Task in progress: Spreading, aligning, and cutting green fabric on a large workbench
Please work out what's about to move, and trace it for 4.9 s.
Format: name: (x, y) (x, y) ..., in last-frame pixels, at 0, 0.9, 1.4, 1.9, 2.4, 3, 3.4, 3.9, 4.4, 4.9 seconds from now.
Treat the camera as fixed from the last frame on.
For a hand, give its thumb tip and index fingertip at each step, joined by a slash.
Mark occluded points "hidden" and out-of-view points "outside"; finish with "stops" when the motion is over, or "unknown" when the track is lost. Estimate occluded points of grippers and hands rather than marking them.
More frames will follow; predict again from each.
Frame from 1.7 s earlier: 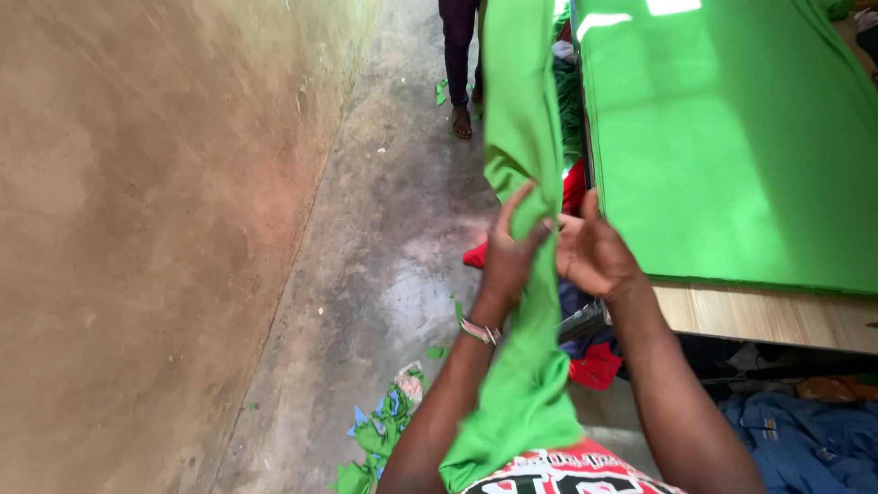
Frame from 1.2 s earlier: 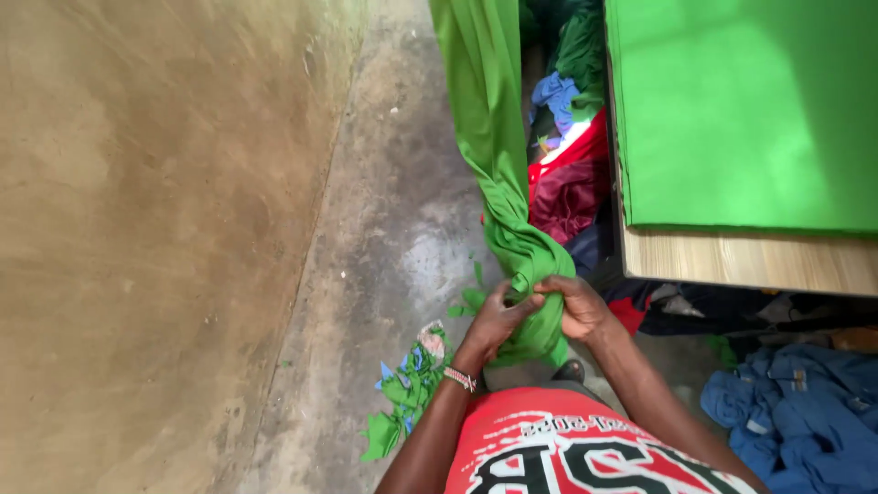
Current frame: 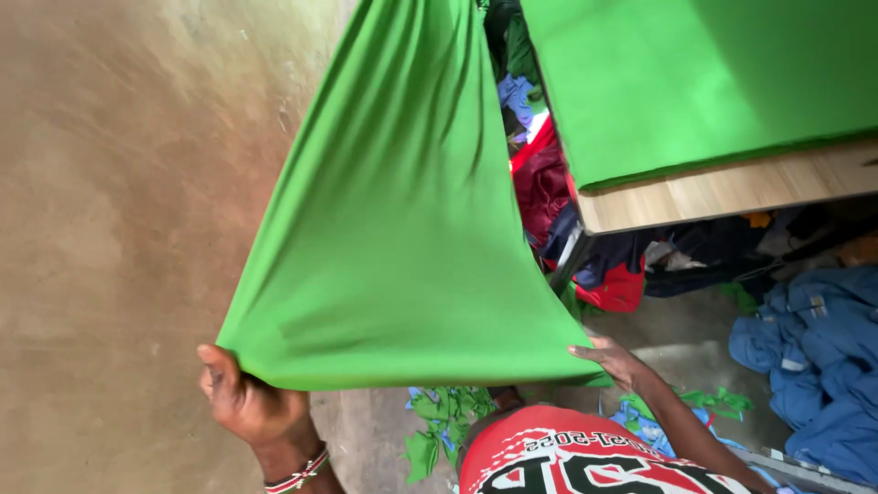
green fabric sheet: (405, 220) (479, 170) (500, 191) (483, 189) (481, 176) (514, 218) (508, 213) (498, 240) (488, 247) (486, 252)
left hand: (205, 348)/(237, 391) (496, 236)/(448, 226) (509, 308)/(503, 286) (345, 331)/(350, 322) (534, 306)/(532, 299) (453, 320)/(455, 317) (525, 339)/(532, 339) (533, 341)/(530, 338) (522, 345)/(523, 334) (508, 345)/(512, 333)
right hand: (571, 350)/(565, 340) (513, 376)/(539, 377) (568, 298)/(565, 288) (693, 271)/(683, 255) (542, 334)/(559, 341) (616, 317)/(618, 321) (557, 371)/(560, 372) (556, 367)/(548, 359) (541, 359)/(533, 354) (529, 361)/(524, 367)

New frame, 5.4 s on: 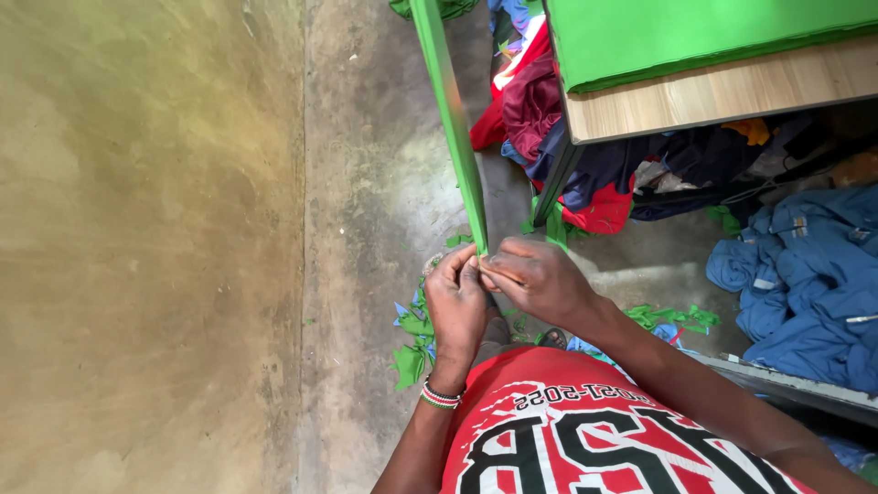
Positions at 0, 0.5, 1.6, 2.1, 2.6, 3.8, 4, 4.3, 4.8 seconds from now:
green fabric sheet: (450, 117) (446, 136) (196, 131) (248, 52) outside outside outside outside outside
left hand: (469, 259)/(476, 245) (459, 256)/(460, 256) unknown
right hand: (487, 267)/(497, 284) (464, 292)/(472, 294) (460, 274)/(464, 280) (563, 190)/(564, 189) (807, 64)/(811, 70) outside outside outside outside

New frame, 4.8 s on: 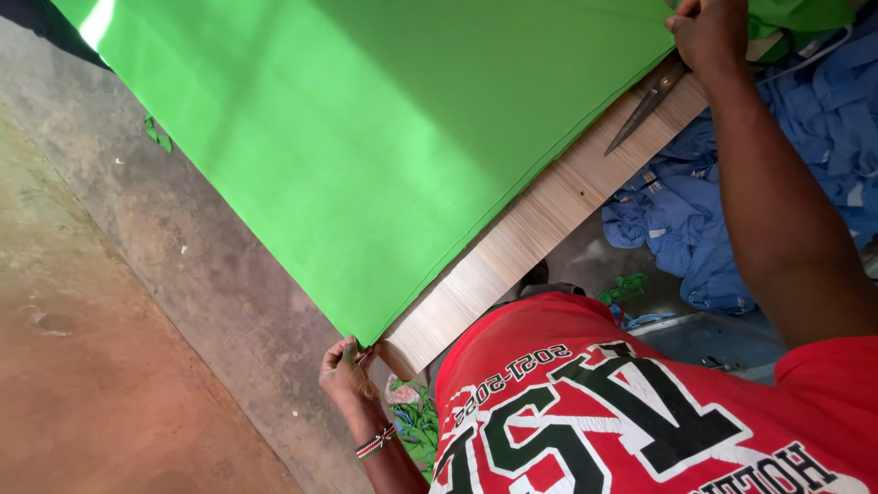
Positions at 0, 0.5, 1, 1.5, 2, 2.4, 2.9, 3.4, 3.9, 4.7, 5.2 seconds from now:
green fabric sheet: (364, 110) (376, 120) (382, 122) (386, 97) (397, 91) (408, 106) (389, 66) (383, 47) (358, 44) (352, 46) (361, 36)
left hand: (351, 339)/(351, 342) (354, 341)/(355, 345) (321, 320)/(305, 326) (377, 269)/(335, 253) (355, 290)/(316, 282) (357, 320)/(333, 318) (357, 326)/(346, 320) (356, 325)/(344, 320) (357, 327)/(344, 324) (352, 330)/(340, 329) unknown
right hand: (668, 19)/(682, 20) (676, 23)/(678, 21) (679, 22)/(681, 22) (688, 26)/(685, 9) (562, 129)/(563, 100) (568, 133)/(571, 104) (571, 133)/(574, 105) (571, 134)/(574, 107) (570, 134)/(574, 106) (566, 135)/(570, 107) (574, 59)/(558, 47)

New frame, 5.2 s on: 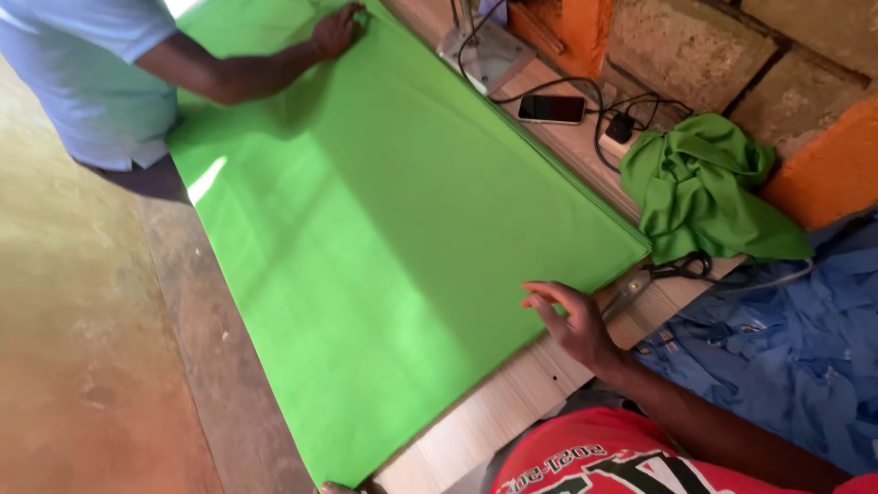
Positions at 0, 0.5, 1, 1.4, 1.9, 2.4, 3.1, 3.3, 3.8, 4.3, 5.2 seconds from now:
green fabric sheet: (385, 245) (395, 234) (389, 246) (387, 243) (381, 246) (384, 245) (387, 254) (385, 249) (380, 261) (395, 261) (390, 259)
black smartphone: hidden hidden hidden hidden hidden hidden (700, 402) (651, 349) (603, 347) (602, 350) (617, 328)
right hand: (534, 303)/(524, 289) (543, 408)/(570, 398) (638, 443)/(638, 428) outside/(685, 480) (664, 484)/(653, 459) (662, 475)/(655, 454) (725, 399)/(685, 391) (685, 352)/(625, 333) (650, 338)/(586, 319) (625, 348)/(590, 325) (607, 371)/(607, 308)

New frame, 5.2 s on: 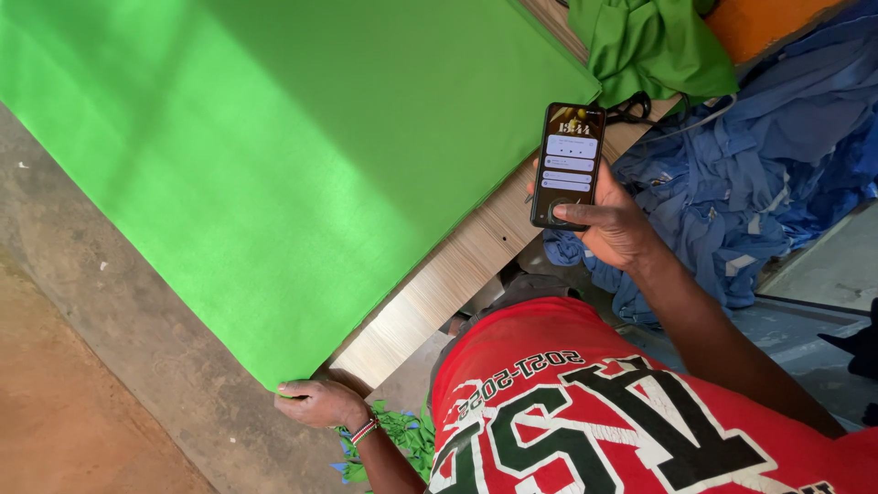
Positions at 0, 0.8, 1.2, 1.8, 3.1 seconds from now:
black smartphone: (568, 166) (562, 177) (566, 184) (552, 180) (519, 217)
right hand: (559, 211)/(555, 147) (593, 135)/(545, 135) (610, 125)/(563, 132) (571, 164)/(560, 154) (558, 193)/(495, 195)

